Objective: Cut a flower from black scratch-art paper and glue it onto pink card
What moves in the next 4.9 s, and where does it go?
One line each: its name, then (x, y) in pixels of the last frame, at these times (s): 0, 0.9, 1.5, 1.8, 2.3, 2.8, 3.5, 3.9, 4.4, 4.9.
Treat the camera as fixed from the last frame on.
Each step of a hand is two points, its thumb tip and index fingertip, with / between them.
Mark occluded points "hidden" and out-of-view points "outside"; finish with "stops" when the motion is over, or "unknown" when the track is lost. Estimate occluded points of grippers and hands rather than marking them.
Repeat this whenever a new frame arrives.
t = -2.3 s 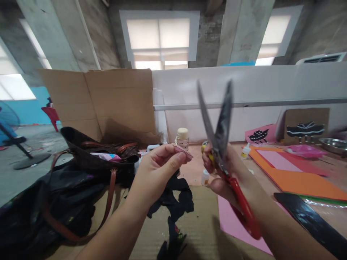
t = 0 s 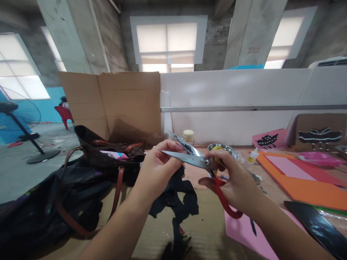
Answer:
scissors with red and yellow handles: (208, 163) (207, 162) (214, 159) (212, 161) (212, 161) (210, 161) (210, 161) (216, 160) (211, 161) (210, 160)
left hand: (187, 153)/(180, 157) (188, 152)/(181, 154) (189, 148)/(185, 154) (187, 149)/(184, 153) (186, 153)/(184, 153) (186, 155)/(187, 154) (191, 158)/(187, 157) (190, 148)/(186, 153) stops
right hand: (197, 177)/(204, 157) (197, 176)/(205, 158) (204, 176)/(207, 156) (205, 176)/(207, 158) (201, 175)/(206, 157) (202, 176)/(204, 157) (201, 174)/(204, 156) (208, 174)/(207, 158) (202, 174)/(206, 156) (201, 174)/(204, 156)

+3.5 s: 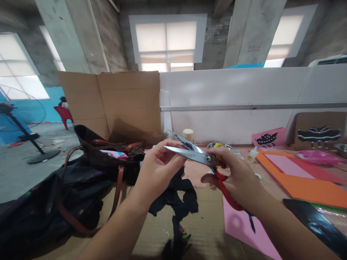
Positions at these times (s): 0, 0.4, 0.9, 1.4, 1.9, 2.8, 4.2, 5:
scissors with red and yellow handles: (209, 159) (215, 158) (210, 159) (209, 159) (209, 158) (245, 150) (204, 163) (206, 163)
small pink paper piece: (181, 146) (185, 146) (181, 145) (180, 146) (180, 145) (193, 154) (183, 146) (188, 149)
left hand: (190, 156)/(186, 155) (189, 146)/(185, 151) (185, 151)/(183, 151) (188, 153)/(184, 153) (186, 152)/(183, 152) (198, 155)/(195, 160) (192, 152)/(186, 155) (197, 154)/(191, 158)
right hand: (200, 172)/(203, 154) (207, 172)/(206, 156) (201, 173)/(205, 154) (200, 172)/(203, 155) (199, 171)/(205, 155) (216, 163)/(220, 152) (193, 175)/(199, 161) (195, 174)/(201, 160)

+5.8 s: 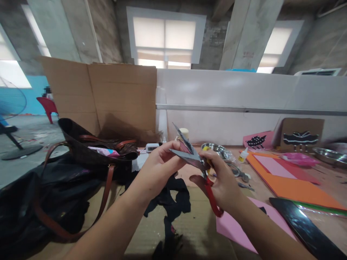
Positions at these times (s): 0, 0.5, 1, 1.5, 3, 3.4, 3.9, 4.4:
scissors with red and yellow handles: (201, 162) (201, 162) (200, 163) (208, 158) (197, 166) stops
small pink paper piece: (184, 147) (183, 146) (182, 146) (186, 151) (177, 143) stops
left hand: (193, 154)/(186, 158) (191, 153)/(185, 156) (191, 153)/(188, 157) (192, 152)/(188, 159) (185, 148)/(176, 152) (185, 146)/(174, 150) (184, 149)/(172, 151) (183, 149)/(174, 152)
right hand: (190, 173)/(196, 158) (191, 174)/(196, 160) (191, 174)/(195, 160) (192, 171)/(197, 156) (186, 184)/(186, 169) stops

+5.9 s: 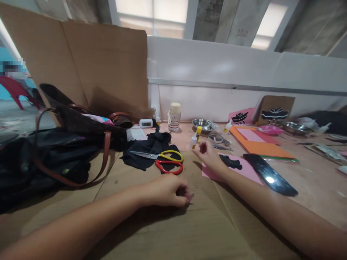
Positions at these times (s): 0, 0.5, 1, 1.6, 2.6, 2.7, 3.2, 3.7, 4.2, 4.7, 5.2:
yellow glue stick: (198, 136) (199, 137) (205, 159) (201, 164) (207, 173) (203, 173) (197, 176) (202, 166) (200, 172) (193, 174) (194, 178)
yellow glue stick cap: (199, 130) (199, 130) (203, 155) (197, 163) (202, 170) (197, 171) (192, 174) (193, 170) (185, 155) stops
left hand: (185, 205)/(187, 205) (185, 205)/(186, 207) (187, 206)/(187, 206) (186, 204)/(188, 205) (185, 203)/(188, 205) (185, 203)/(187, 205) (184, 203)/(187, 205) (185, 202)/(188, 205) (191, 185)/(190, 177) (189, 173)/(185, 169) (189, 179)/(187, 174)
right hand: (194, 150)/(196, 148) (195, 131)/(196, 129) (204, 155)/(204, 158) (197, 167)/(197, 166) (199, 177)/(200, 177) (195, 176)/(198, 178) (191, 180)/(195, 179) (195, 171)/(200, 165) (195, 175)/(190, 167) (193, 183)/(185, 168) (195, 187)/(187, 169)

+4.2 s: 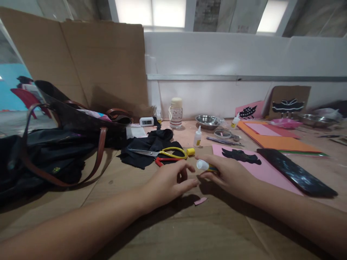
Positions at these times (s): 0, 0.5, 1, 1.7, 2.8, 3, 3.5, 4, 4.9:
yellow glue stick: (207, 168) (199, 171) (201, 173) (202, 171) (201, 176) (198, 174) (201, 174) (199, 174) (216, 164)
left hand: (198, 184)/(195, 174) (194, 168)/(189, 164) (194, 175)/(191, 169) (195, 174)/(189, 168) (198, 182)/(195, 175) (200, 178)/(189, 170) (197, 177)/(192, 169) (196, 176)/(192, 170) (190, 185)/(197, 180)
right hand: (202, 173)/(195, 163) (199, 182)/(189, 165) (202, 185)/(192, 165) (202, 178)/(194, 163) (199, 186)/(188, 168) (198, 185)/(188, 167) (200, 189)/(188, 167) (200, 186)/(190, 168) (208, 179)/(210, 182)

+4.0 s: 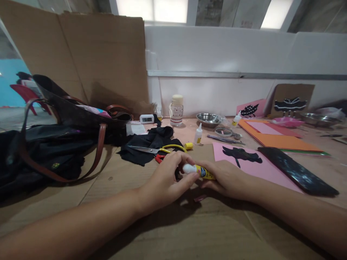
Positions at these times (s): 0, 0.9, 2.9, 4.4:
yellow glue stick: (200, 172) (217, 162) (208, 153) (206, 154)
crumpled black scrap: hidden hidden (172, 177) (158, 176)
left hand: (196, 173)/(192, 167) (190, 182)/(197, 177) unknown
right hand: (200, 184)/(190, 166) (208, 176)/(210, 179) (201, 162)/(200, 163) (200, 160)/(202, 163)

